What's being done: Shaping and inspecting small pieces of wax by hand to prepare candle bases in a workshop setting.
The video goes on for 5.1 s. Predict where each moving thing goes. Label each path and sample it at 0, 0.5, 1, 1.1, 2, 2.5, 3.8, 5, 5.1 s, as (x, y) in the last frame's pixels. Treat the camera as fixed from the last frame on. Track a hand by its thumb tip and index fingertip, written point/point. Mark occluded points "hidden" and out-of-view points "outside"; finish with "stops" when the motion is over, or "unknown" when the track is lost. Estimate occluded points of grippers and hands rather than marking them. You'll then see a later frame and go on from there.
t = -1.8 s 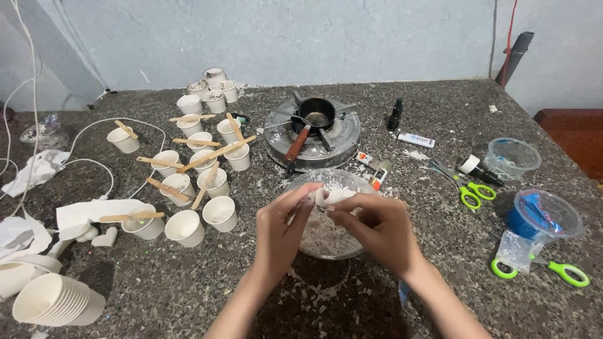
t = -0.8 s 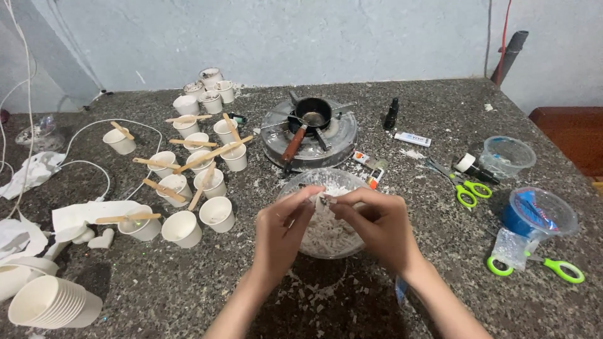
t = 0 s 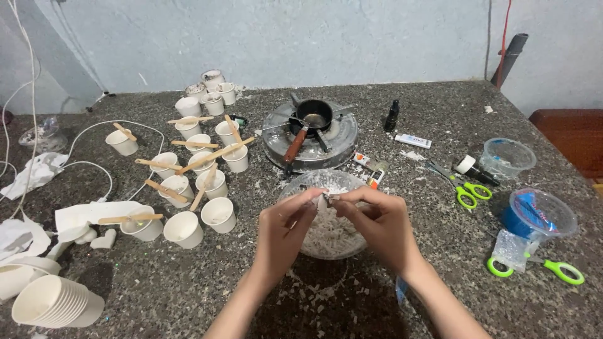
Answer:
small metal blade: (330, 199) (321, 209) (326, 200) (328, 201) (321, 212) (323, 207) (330, 200) stops
right hand: (337, 201)/(332, 198) (330, 211)/(326, 212) (331, 205)/(326, 206) (334, 204)/(328, 204) (325, 213)/(322, 214) (328, 211)/(324, 210) (335, 204)/(332, 202) stops

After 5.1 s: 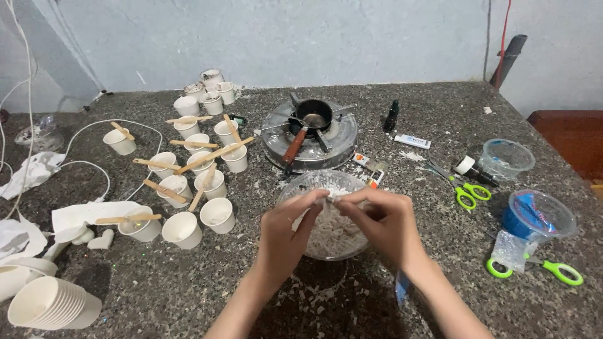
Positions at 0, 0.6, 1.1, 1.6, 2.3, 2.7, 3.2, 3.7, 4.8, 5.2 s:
small metal blade: (334, 201) (329, 210) (331, 202) (325, 212) (329, 204) (330, 203) (330, 208) (330, 208) (329, 211) (344, 194)
right hand: (337, 206)/(334, 201) (331, 216)/(330, 214) (335, 210)/(333, 208) (331, 213)/(330, 214) (333, 210)/(331, 210) (336, 208)/(332, 208) (340, 211)/(332, 208) (338, 211)/(333, 210) (337, 218)/(332, 216) (349, 206)/(343, 197)

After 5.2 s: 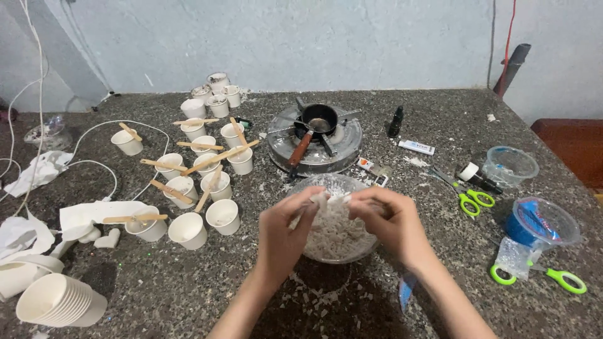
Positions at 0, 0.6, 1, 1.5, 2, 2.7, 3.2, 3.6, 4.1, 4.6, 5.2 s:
small white wax piece: (320, 199) (322, 203) (318, 202) (319, 199) (317, 199) (318, 200) (319, 199) (324, 205) (322, 205) (322, 208) (326, 210)
small metal blade: (348, 200) (329, 212) (324, 219) (331, 207) (330, 203) (330, 207) stops
left hand: (319, 204)/(326, 189) (326, 207)/(338, 195) (321, 209)/(323, 189) (319, 205)/(322, 187) (318, 206)/(322, 189) (317, 207)/(323, 193) (313, 204)/(321, 188) (320, 210)/(330, 197) (321, 210)/(327, 199) (324, 216)/(328, 200) (325, 219)/(322, 204)
right hand: (353, 211)/(347, 202) (336, 218)/(331, 218) (332, 226)/(327, 208) (339, 216)/(329, 201) (337, 216)/(329, 202) (338, 218)/(331, 211) (336, 224)/(332, 217) (340, 219)/(337, 211) (336, 223)/(331, 217) (336, 222)/(330, 200) (338, 220)/(327, 207)

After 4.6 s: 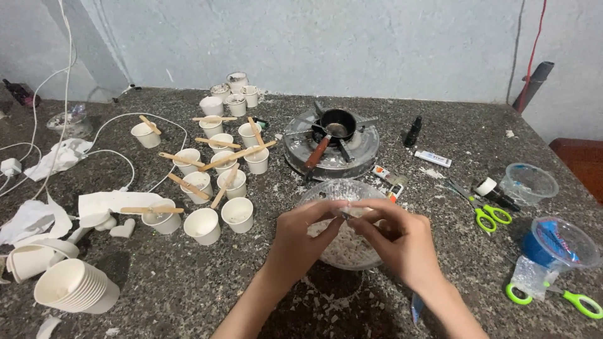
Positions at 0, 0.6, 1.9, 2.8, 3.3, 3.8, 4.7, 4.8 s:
left hand: (342, 221)/(348, 204) (342, 223)/(341, 208) (342, 223)/(342, 213) (338, 223)/(343, 213) (337, 225)/(340, 215) (336, 223)/(339, 210) (343, 211)/(340, 198) (341, 211)/(337, 199)
right hand: (353, 227)/(349, 204) (355, 225)/(345, 212) (350, 231)/(338, 210) (349, 232)/(338, 212) (348, 228)/(338, 214) (356, 221)/(346, 207) (347, 229)/(342, 220) (345, 231)/(341, 222)

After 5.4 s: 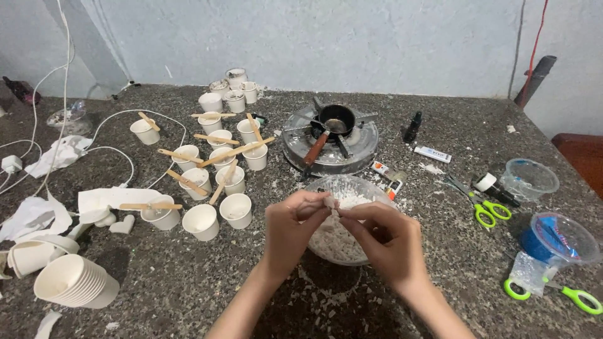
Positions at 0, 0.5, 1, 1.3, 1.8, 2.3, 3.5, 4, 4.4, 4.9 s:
small white wax piece: (331, 202) (345, 210) (341, 203) (338, 206) (338, 208) (343, 205) (342, 206) (337, 206) (342, 209) (337, 204)
small metal blade: (336, 210) (352, 202) (345, 214) (342, 213) (343, 211) (350, 204) (348, 202) stops
left hand: (333, 210)/(332, 200) (347, 221)/(346, 208) (337, 213)/(338, 191) (336, 213)/(337, 196) (336, 217)/(338, 201) (341, 210)/(341, 194) (335, 209)/(339, 201) (339, 211)/(341, 202) (347, 212)/(338, 199) (347, 212)/(338, 202)
right hand: (343, 223)/(340, 215) (357, 214)/(352, 201) (347, 222)/(339, 197) (346, 225)/(339, 212) (349, 222)/(343, 210) (353, 207)/(348, 200) (359, 218)/(352, 201) (355, 218)/(348, 195) (357, 210)/(347, 198) (349, 218)/(345, 197)

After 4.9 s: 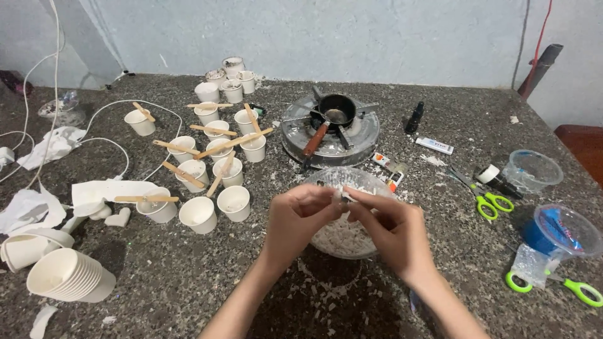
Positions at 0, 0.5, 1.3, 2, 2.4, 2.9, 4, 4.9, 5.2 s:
small metal blade: (346, 196) (349, 199) (349, 201) (358, 191) (350, 191) (348, 197) (348, 197) (348, 202) (349, 203)
left hand: (348, 204)/(339, 194) (347, 205)/(339, 190) (347, 201)/(341, 192) (347, 203)/(336, 184) (339, 194)/(336, 180) (343, 199)/(338, 179) (339, 202)/(339, 176) (346, 207)/(340, 193) (347, 208)/(339, 194)
right hand: (350, 211)/(346, 188) (348, 215)/(344, 190) (351, 213)/(344, 191) (363, 202)/(357, 184) (364, 201)/(355, 194) (352, 205)/(347, 190) (353, 207)/(348, 190) (348, 214)/(346, 192) (354, 215)/(348, 193)

